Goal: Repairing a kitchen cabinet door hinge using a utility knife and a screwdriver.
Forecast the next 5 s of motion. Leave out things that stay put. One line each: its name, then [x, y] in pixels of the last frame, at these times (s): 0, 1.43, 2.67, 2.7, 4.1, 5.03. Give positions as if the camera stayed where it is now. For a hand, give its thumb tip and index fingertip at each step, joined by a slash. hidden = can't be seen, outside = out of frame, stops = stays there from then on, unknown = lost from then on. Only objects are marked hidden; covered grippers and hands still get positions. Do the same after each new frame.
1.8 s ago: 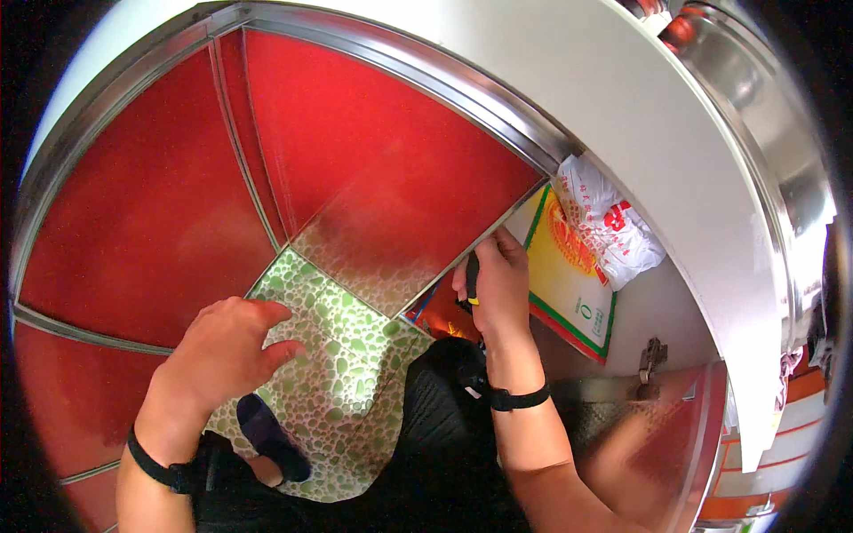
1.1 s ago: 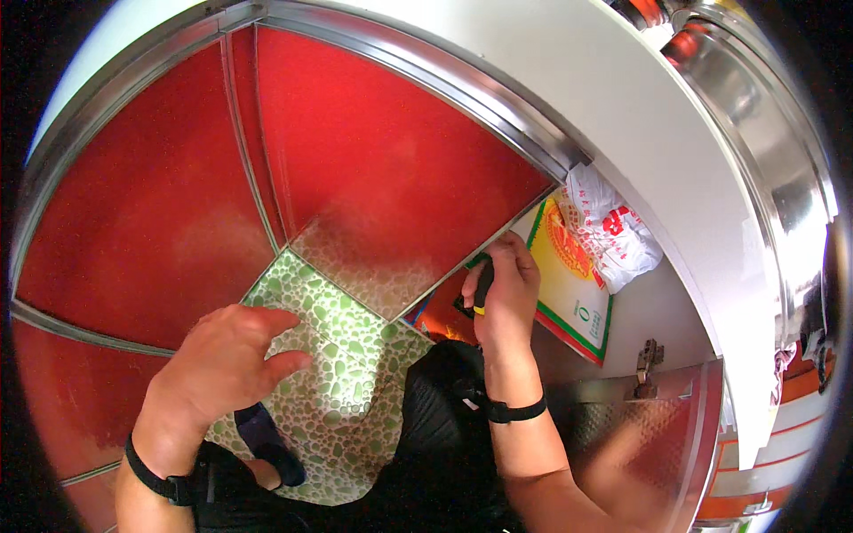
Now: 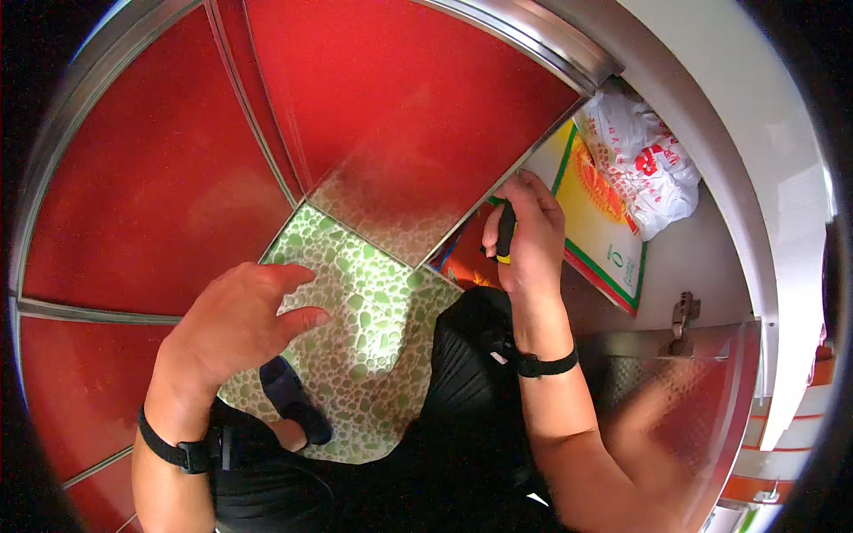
red cabinet door with metal back and torn pink film patch: [407, 113] [174, 191] [400, 116] [400, 116] [161, 193] [168, 212]
screwdriver with black and yellow handle: [507, 227] [348, 294] [466, 251] [466, 251] [375, 218] [377, 218]
left hand: [319, 318]/[306, 278] [201, 331]/[197, 321] [352, 333]/[347, 290] [351, 332]/[347, 288] [185, 319]/[183, 322] [238, 343]/[227, 330]
right hand: [515, 175]/[500, 178] [342, 300]/[344, 312] [465, 228]/[453, 237] [466, 227]/[454, 237] [372, 230]/[369, 223] [372, 230]/[371, 229]

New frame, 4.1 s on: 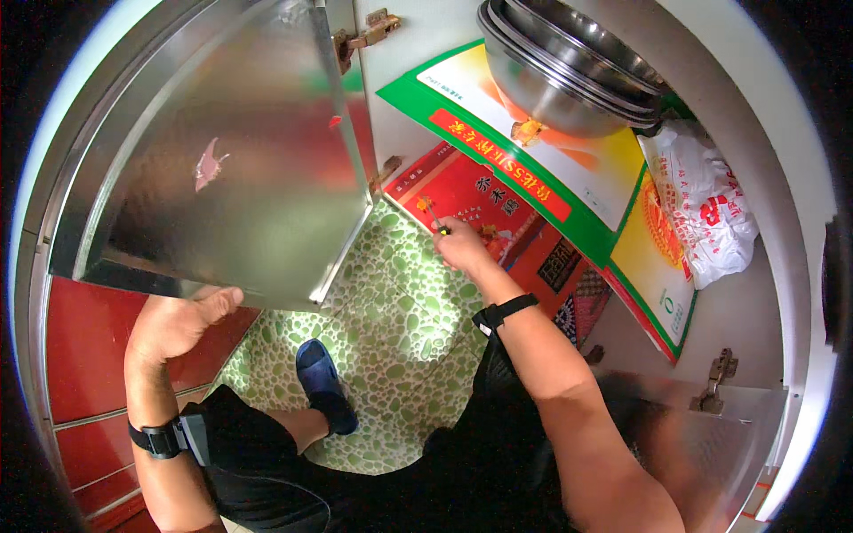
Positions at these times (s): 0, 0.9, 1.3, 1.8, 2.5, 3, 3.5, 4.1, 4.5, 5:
red cabinet door with metal back and torn pink film patch: [227, 167] [233, 188] [308, 179] [253, 191] [222, 174] [220, 173] [220, 170] [217, 177] stops
screwdriver with black and yellow handle: [439, 224] [441, 225] [438, 217] [429, 197] [429, 193] [426, 194] [427, 194] [432, 186] [434, 195] [433, 193]
left hand: [237, 295]/[233, 297] [289, 329]/[279, 314] [408, 328]/[387, 291] [334, 323]/[324, 318] [221, 284]/[223, 293] stops
right hand: [434, 235]/[432, 228] [434, 236]/[433, 234] [432, 227]/[436, 213] [430, 207]/[432, 191] [429, 205]/[431, 189] [427, 205]/[429, 190] [428, 206]/[430, 187] [432, 178]/[426, 189] [433, 183]/[434, 189] [432, 184]/[433, 198]

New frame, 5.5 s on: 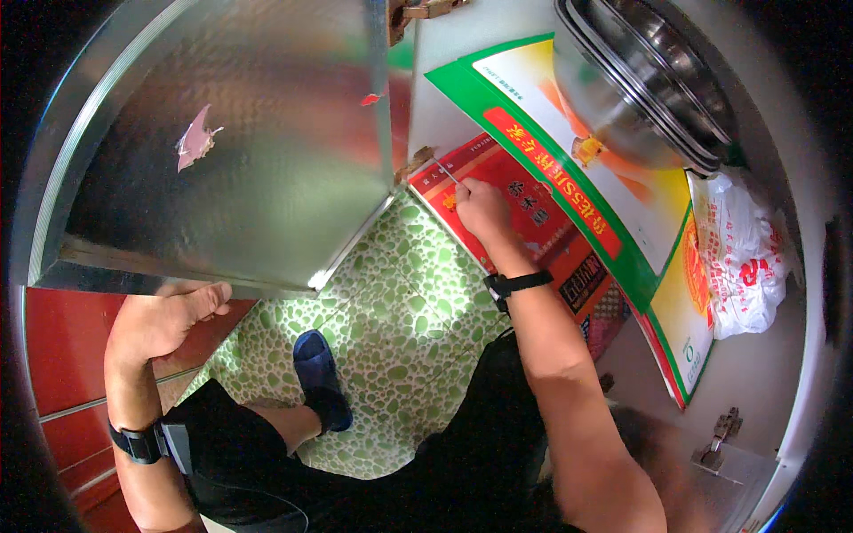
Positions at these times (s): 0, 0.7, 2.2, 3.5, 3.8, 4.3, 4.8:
red cabinet door with metal back and torn pink film patch: [220, 157] [231, 158] [552, 148] [552, 148] [519, 141] [530, 135] [509, 141]
screwdriver with black and yellow handle: [456, 183] [460, 218] [522, 282] [539, 283] [541, 281] [542, 279] [494, 274]
left hand: [215, 291]/[221, 291] [250, 340]/[257, 303] [463, 342]/[454, 314] [447, 340]/[443, 303] [452, 362]/[432, 315] [449, 340]/[423, 302] [437, 356]/[413, 301]
right hand: [459, 185]/[462, 190] [449, 220]/[457, 225] [520, 251]/[507, 251] [547, 252]/[538, 246] [491, 270]/[481, 274] [546, 256]/[539, 246] [489, 275]/[484, 273]

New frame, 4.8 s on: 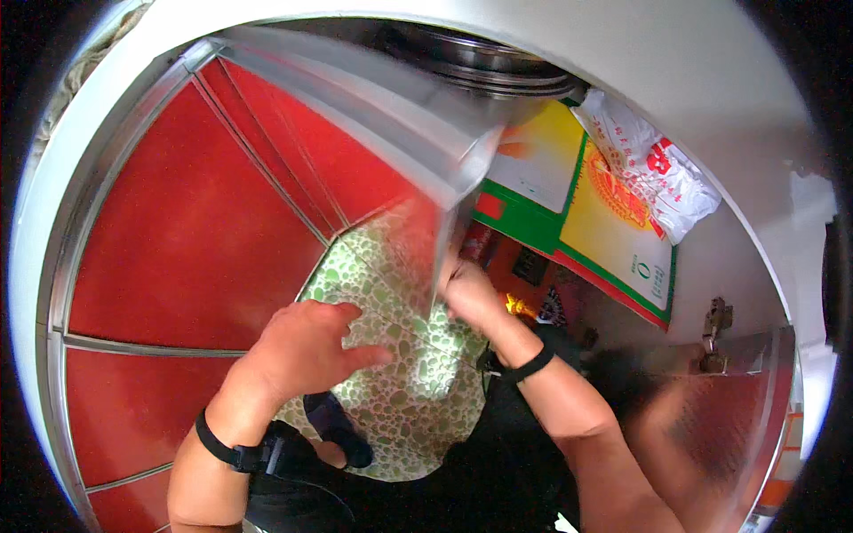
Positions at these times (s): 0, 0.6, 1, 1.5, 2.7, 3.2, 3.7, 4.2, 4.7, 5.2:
red cabinet door with metal back and torn pink film patch: [373, 167] [185, 238] [186, 226] [187, 225] [186, 226] [188, 226] [198, 234] [188, 238] [231, 240] [270, 234]
screwdriver with black and yellow handle: [437, 278] [376, 292] [381, 289] [385, 290] [427, 188] [433, 193] [422, 188] [429, 186] [407, 292] [402, 305]
left hand: [380, 354]/[354, 317] [230, 359]/[235, 362] [206, 324]/[197, 317] [210, 327]/[198, 320] [209, 327]/[208, 349] [210, 331]/[209, 348] [230, 354]/[226, 349] [228, 364]/[228, 358] [334, 366]/[325, 325] [382, 361]/[368, 349]
right hand: [429, 280]/[427, 280] [369, 308]/[371, 312] [374, 301]/[377, 306] [378, 304]/[384, 307] [409, 190]/[407, 192] [411, 189]/[410, 193] [396, 194]/[399, 209] [408, 182]/[398, 200] [376, 296]/[374, 295] [385, 313]/[388, 310]

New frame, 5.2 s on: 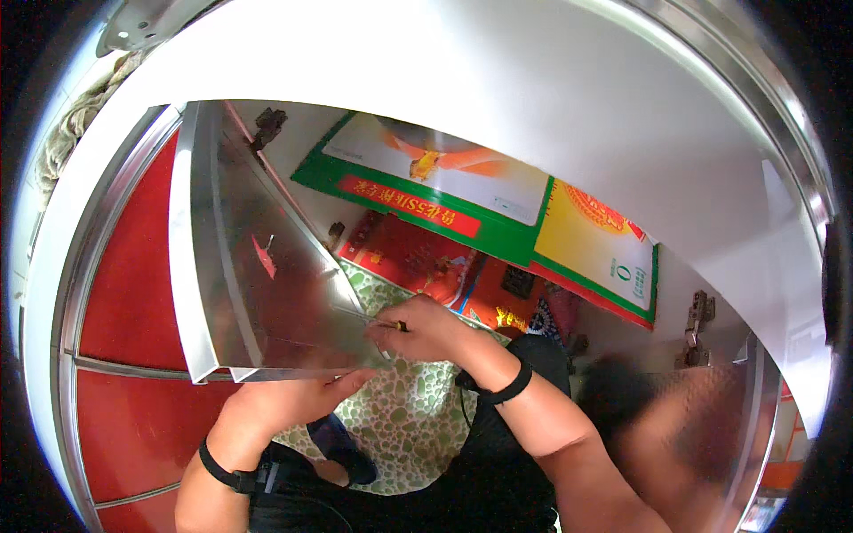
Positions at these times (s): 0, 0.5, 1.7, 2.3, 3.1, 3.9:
red cabinet door with metal back and torn pink film patch: [260, 266] [266, 259] [270, 256] [274, 247] [270, 249] [348, 187]
screwdriver with black and yellow handle: [392, 324] [415, 284] [426, 290] [406, 287] [451, 250] hidden
left hand: [372, 377]/[361, 366] [373, 377]/[362, 368] [373, 367]/[369, 363] [369, 370]/[366, 360] [370, 370]/[369, 361] [402, 364]/[401, 336]
right hand: [376, 333]/[379, 330] [416, 299]/[419, 297] [427, 303]/[427, 306] [409, 293]/[397, 276] [434, 246]/[431, 230] [414, 325]/[415, 297]

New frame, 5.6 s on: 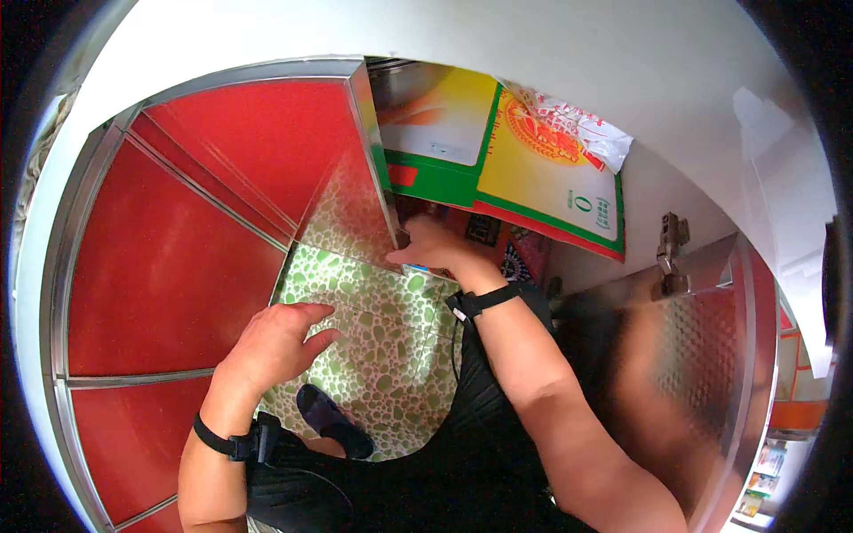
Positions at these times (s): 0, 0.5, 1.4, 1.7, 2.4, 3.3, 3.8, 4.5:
red cabinet door with metal back and torn pink film patch: [293, 160] [303, 163] [263, 207] [205, 267] [211, 261] [344, 154] [346, 134] [346, 134]
screwdriver with black and yellow handle: [403, 240] [409, 238] hidden hidden [366, 287] [448, 272] [454, 260] [450, 253]
right hand: [392, 263]/[402, 238] [395, 258]/[404, 239] [362, 331]/[363, 311] [332, 362]/[314, 342] [357, 293]/[350, 291] [403, 241]/[410, 254] [416, 226]/[424, 248] [424, 209]/[421, 223]

